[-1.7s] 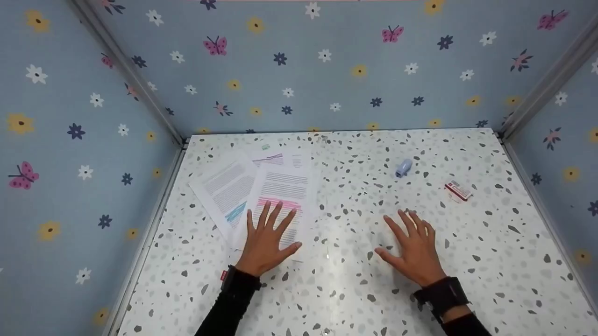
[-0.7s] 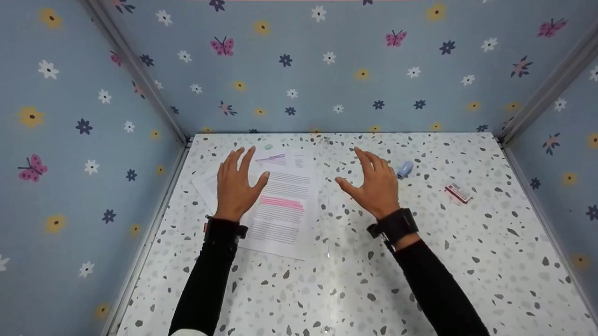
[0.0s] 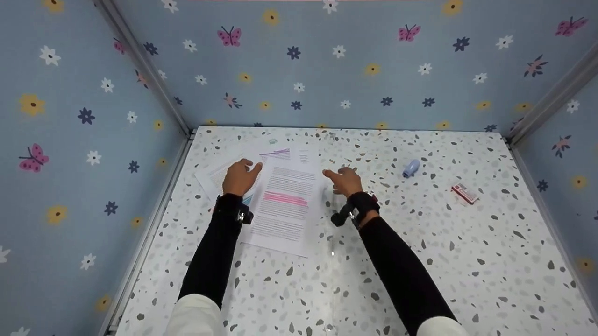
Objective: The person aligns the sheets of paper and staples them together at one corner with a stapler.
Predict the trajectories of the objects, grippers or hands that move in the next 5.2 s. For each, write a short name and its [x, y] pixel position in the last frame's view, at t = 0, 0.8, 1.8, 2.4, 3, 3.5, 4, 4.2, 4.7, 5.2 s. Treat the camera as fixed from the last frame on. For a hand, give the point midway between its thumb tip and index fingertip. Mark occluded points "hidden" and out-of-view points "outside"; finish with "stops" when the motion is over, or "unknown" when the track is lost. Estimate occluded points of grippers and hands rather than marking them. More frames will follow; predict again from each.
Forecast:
printed sheet with pink highlight: [285, 203] [286, 203] [297, 190] [327, 170] [363, 177] [378, 196] [381, 214] [378, 222] [373, 227] [370, 226]
left hand: [250, 161] [248, 182] [260, 176] [285, 156] [317, 160] [333, 180] [337, 200] [336, 207] [331, 214] [329, 213]
right hand: [325, 166] [318, 185] [325, 172] [355, 147] [394, 152] [406, 170] [406, 189] [402, 198] [396, 203] [393, 205]

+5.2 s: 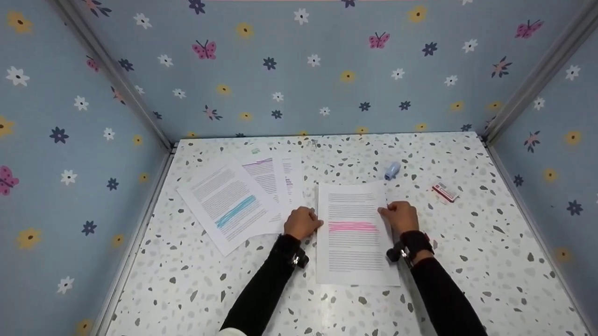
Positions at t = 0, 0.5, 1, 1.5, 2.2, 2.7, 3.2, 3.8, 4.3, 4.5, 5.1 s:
printed sheet with wide blue highlight: [226, 201] [226, 201] [226, 201] [226, 201] [226, 201] [226, 201] [226, 201] [226, 201] [225, 200] [226, 200] [272, 207]
left hand: [313, 219] [311, 218] [310, 216] [310, 216] [310, 217] [309, 217] [295, 194] [237, 185] [234, 196] [235, 196] [275, 209]
right hand: [376, 208] [374, 205] [374, 202] [375, 200] [375, 200] [375, 200] [370, 182] [338, 173] [325, 181] stops

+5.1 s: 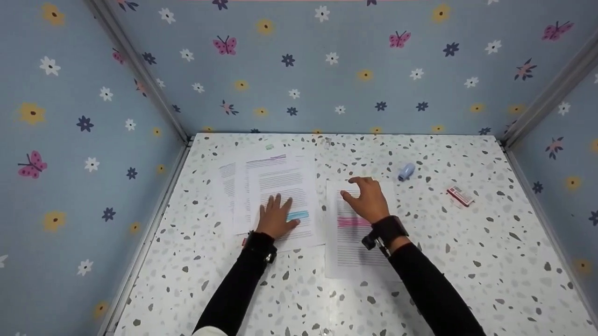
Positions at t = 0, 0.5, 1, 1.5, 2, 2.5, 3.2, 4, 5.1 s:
printed sheet with wide blue highlight: [284, 203] [291, 206] [291, 206] [289, 207] [288, 210] [289, 201] [319, 185] [361, 198] [364, 221]
left hand: [287, 205] [259, 183] [243, 194] [249, 195] [253, 199] [251, 191] [278, 173] [319, 184] [324, 207]
right hand: [338, 183] [339, 176] [324, 185] [316, 190] [315, 194] [316, 187] [346, 174] [387, 185] [390, 212]

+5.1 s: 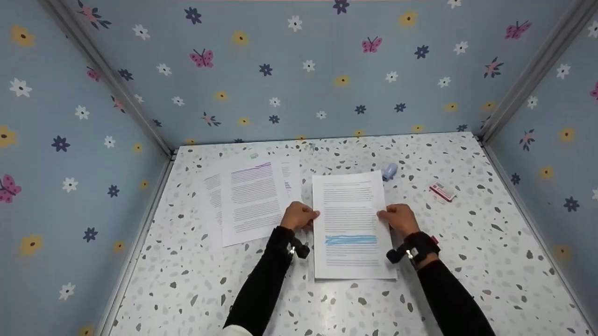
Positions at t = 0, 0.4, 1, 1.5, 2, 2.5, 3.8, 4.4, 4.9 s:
left hand: [310, 212] [312, 216] [310, 217] [309, 216] [309, 217] [309, 216] [308, 214] [273, 188] [236, 178]
right hand: [375, 213] [376, 215] [377, 215] [377, 215] [377, 216] [376, 215] [375, 214] [361, 181] [325, 169]

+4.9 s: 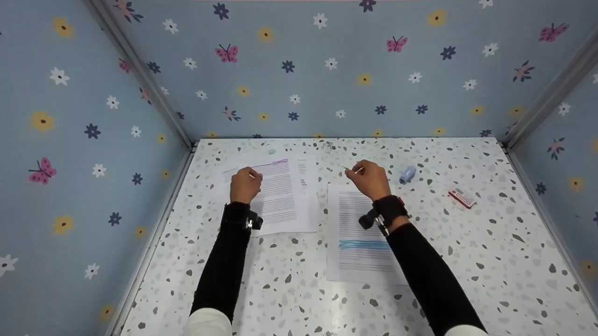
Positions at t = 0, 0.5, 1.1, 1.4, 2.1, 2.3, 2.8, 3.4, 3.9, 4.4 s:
printed sheet with purple-highlighted top line: [270, 195] [270, 195] [270, 195] [271, 194] [277, 194] [277, 192] [287, 182] [311, 165] [343, 167] [366, 181]
right hand: [342, 168] [309, 171] [298, 187] [298, 190] [302, 193] [304, 191] [313, 183] [337, 170] [371, 172] [394, 186]

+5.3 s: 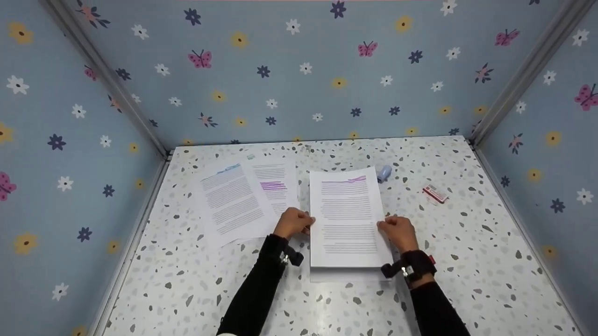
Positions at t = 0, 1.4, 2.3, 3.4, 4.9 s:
printed sheet with purple-highlighted top line: [348, 216] [346, 229] stops
left hand: [307, 218] [304, 232] [304, 232] [304, 232] [233, 188]
right hand: [373, 219] [371, 233] [373, 227] [370, 226] [312, 184]

